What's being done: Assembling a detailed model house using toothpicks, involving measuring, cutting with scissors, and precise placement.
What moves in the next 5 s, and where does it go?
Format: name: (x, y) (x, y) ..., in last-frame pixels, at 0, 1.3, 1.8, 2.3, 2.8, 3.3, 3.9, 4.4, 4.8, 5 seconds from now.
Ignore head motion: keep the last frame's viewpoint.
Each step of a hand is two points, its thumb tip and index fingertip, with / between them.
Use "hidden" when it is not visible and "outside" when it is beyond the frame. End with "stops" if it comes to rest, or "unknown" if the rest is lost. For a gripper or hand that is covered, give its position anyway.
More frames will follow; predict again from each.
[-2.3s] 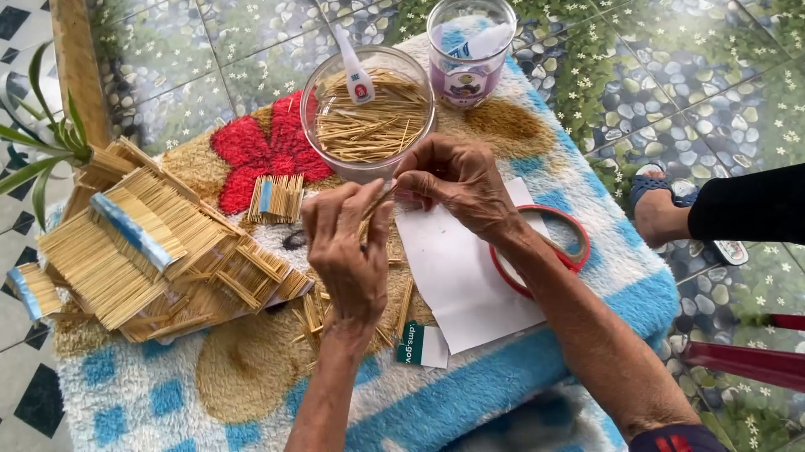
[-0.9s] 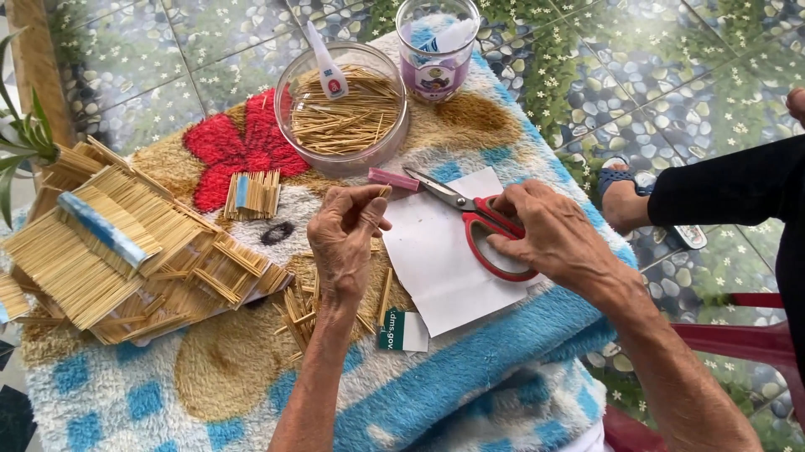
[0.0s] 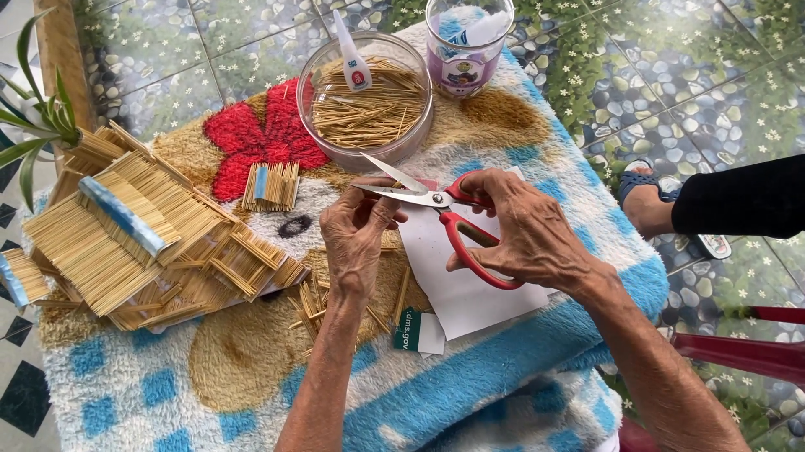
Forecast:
red-handled scissors: (450, 207) (464, 217) (463, 215) (464, 218) (462, 218) (470, 215) (469, 198) (500, 196) (491, 192) (505, 190)
small bunch of toothpicks: (387, 201) (409, 207) (410, 209) (411, 208) (414, 210) (422, 206) (415, 212) (463, 215) (450, 214) (429, 200)
left hand: (399, 189)/(397, 181) (417, 200)/(415, 204) (418, 202)/(418, 203) (419, 200)/(419, 208) (423, 206)/(423, 209) (420, 205)/(425, 208) (409, 202)/(404, 199) (453, 229)/(449, 214) (454, 222)/(450, 209) (433, 209)/(427, 200)
right hand: (436, 265)/(458, 187) (468, 245)/(469, 216) (455, 246)/(463, 212) (464, 245)/(471, 216) (453, 250)/(465, 216) (471, 237)/(479, 219) (443, 254)/(460, 213) (466, 224)/(482, 204) (473, 221)/(495, 194) (492, 216)/(514, 183)

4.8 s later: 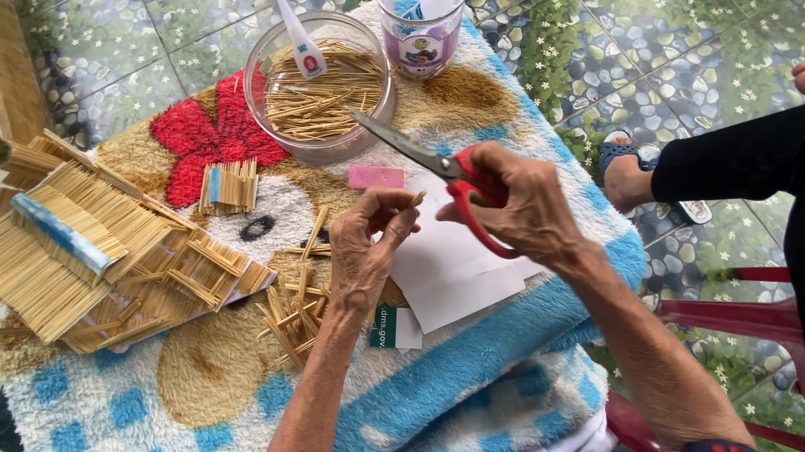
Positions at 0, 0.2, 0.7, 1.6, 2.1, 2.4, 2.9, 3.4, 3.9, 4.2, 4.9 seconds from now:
red-handled scissors: (455, 175) (470, 172) (457, 187) (442, 198) (443, 203) (444, 205) (439, 202) (446, 206) (474, 196) (473, 213) (465, 210)
small bunch of toothpicks: (416, 201) (393, 188) (392, 188) (387, 199) (387, 201) (386, 203) (385, 203) (390, 207) (383, 201) (392, 201) (419, 189)
left hand: (421, 210)/(417, 196) (398, 197)/(392, 188) (397, 192)/(388, 182) (394, 191)/(390, 183) (394, 193)/(394, 189) (394, 196)/(395, 191) (396, 198)/(398, 191) (401, 201)/(403, 197) (381, 198)/(383, 189) (382, 193)/(379, 186) (405, 216)/(396, 191)
right hand: (442, 207)/(463, 176) (461, 200)/(482, 163) (448, 210)/(460, 167) (432, 239)/(443, 182) (437, 233)/(447, 198) (440, 231)/(449, 198) (428, 241)/(441, 196) (438, 232)/(449, 200) (479, 217)/(488, 182) (481, 202)/(483, 182) (442, 196)/(444, 186)

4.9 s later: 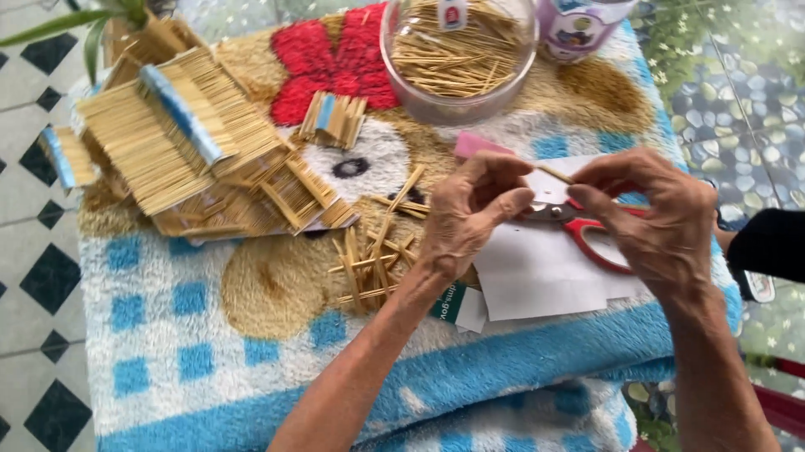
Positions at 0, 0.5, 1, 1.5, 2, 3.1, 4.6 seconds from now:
small bunch of toothpicks: (551, 173) (516, 178) (547, 147) (301, 173) (249, 170) (248, 171) hidden
left hand: (530, 197)/(526, 169) (518, 189)/(520, 181) (541, 203)/(538, 198) (551, 254)/(541, 245) (534, 246)/(533, 233) (519, 246)/(537, 232) (551, 261)/(546, 249)
right hand: (571, 188)/(578, 178) (526, 203)/(536, 189) (559, 164)/(568, 152) (325, 157)/(324, 156) (253, 166)/(260, 173) (248, 179)/(258, 177) (320, 159)/(328, 159)

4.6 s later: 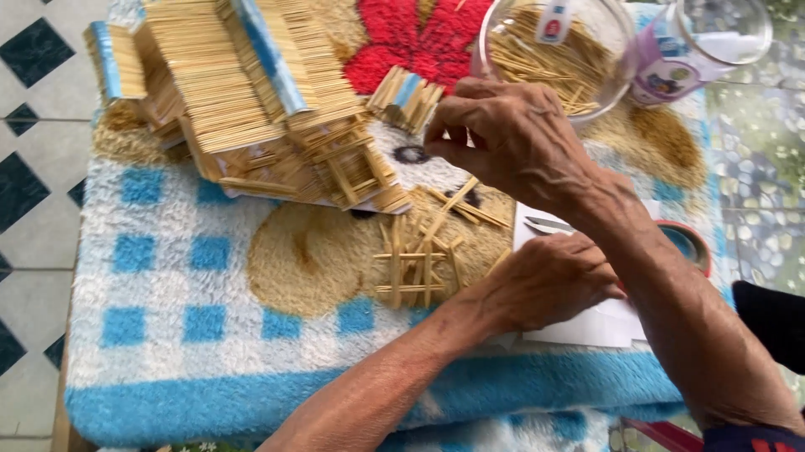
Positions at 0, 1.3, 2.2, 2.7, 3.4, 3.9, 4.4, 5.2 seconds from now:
red-handled scissors: (629, 244) (629, 244) (629, 244) (668, 277) (659, 232) (648, 231) (636, 238) (641, 243)
small bunch of toothpicks: hidden (565, 131) (585, 175) (578, 191) (611, 204) (608, 204) (627, 209) (621, 216)
left hand: (623, 296)/(617, 283) (580, 144)/(560, 130) (593, 166)/(586, 157) (590, 179)/(585, 160) (621, 204)/(617, 192) (617, 204)/(620, 195) (647, 210)/(638, 206) (640, 218)/(631, 216)
right hand: (429, 140)/(438, 142) (587, 155)/(577, 151) (712, 202)/(706, 206) (707, 319)/(696, 293) (651, 292)/(700, 220) (640, 294)/(685, 226) (638, 270)/(666, 235) (642, 269)/(676, 239)

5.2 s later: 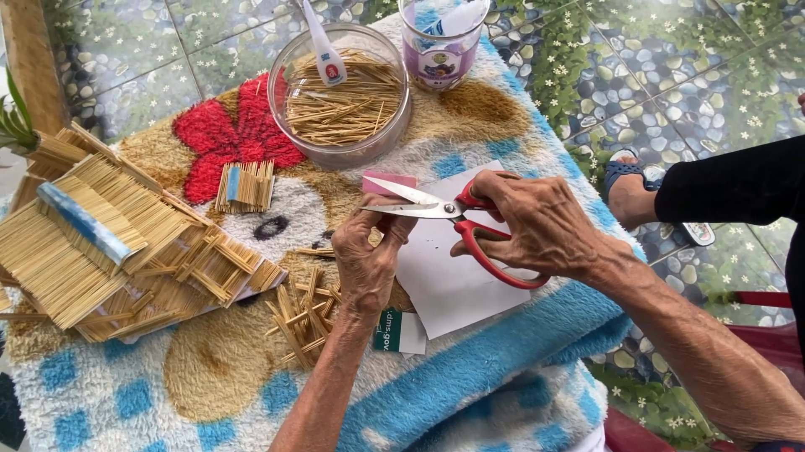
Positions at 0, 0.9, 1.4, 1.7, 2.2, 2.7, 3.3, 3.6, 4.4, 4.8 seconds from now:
red-handled scissors: (460, 215) (520, 192) (459, 180) (464, 185) (467, 182) (480, 208) (469, 215) (467, 218) (472, 219) (474, 221)
small bunch of toothpicks: (406, 212) (391, 205) (412, 212) (427, 214) (431, 207) (416, 205) (417, 212) (414, 213) (420, 219) (416, 220)
left hand: (419, 206)/(417, 206) (374, 195)/(366, 194) (409, 204)/(399, 203) (415, 207)/(404, 205) (433, 218)/(436, 203) (417, 206)/(420, 193) (421, 207)/(426, 207) (421, 208)/(425, 218) (429, 214)/(431, 222) (437, 221)/(447, 222)
right hand: (456, 242)/(468, 204) (519, 217)/(530, 198) (426, 216)/(442, 185) (437, 218)/(452, 189) (466, 210)/(475, 179) (472, 245)/(483, 189) (461, 248)/(472, 203) (458, 249)/(473, 213) (463, 254)/(478, 208) (475, 255)/(487, 222)

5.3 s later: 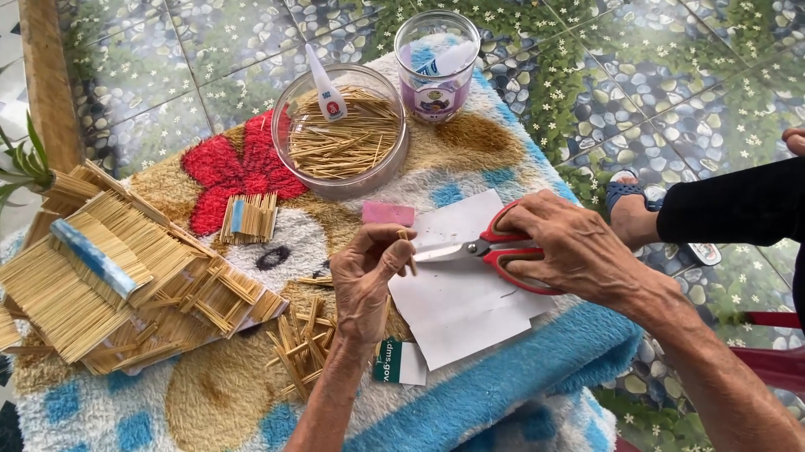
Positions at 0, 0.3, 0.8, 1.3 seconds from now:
small bunch of toothpicks: (407, 252) (415, 245) stops
right hand: (502, 263)/(497, 229) (461, 259)/(460, 238) (438, 243)/(434, 229) (432, 246)/(428, 232)

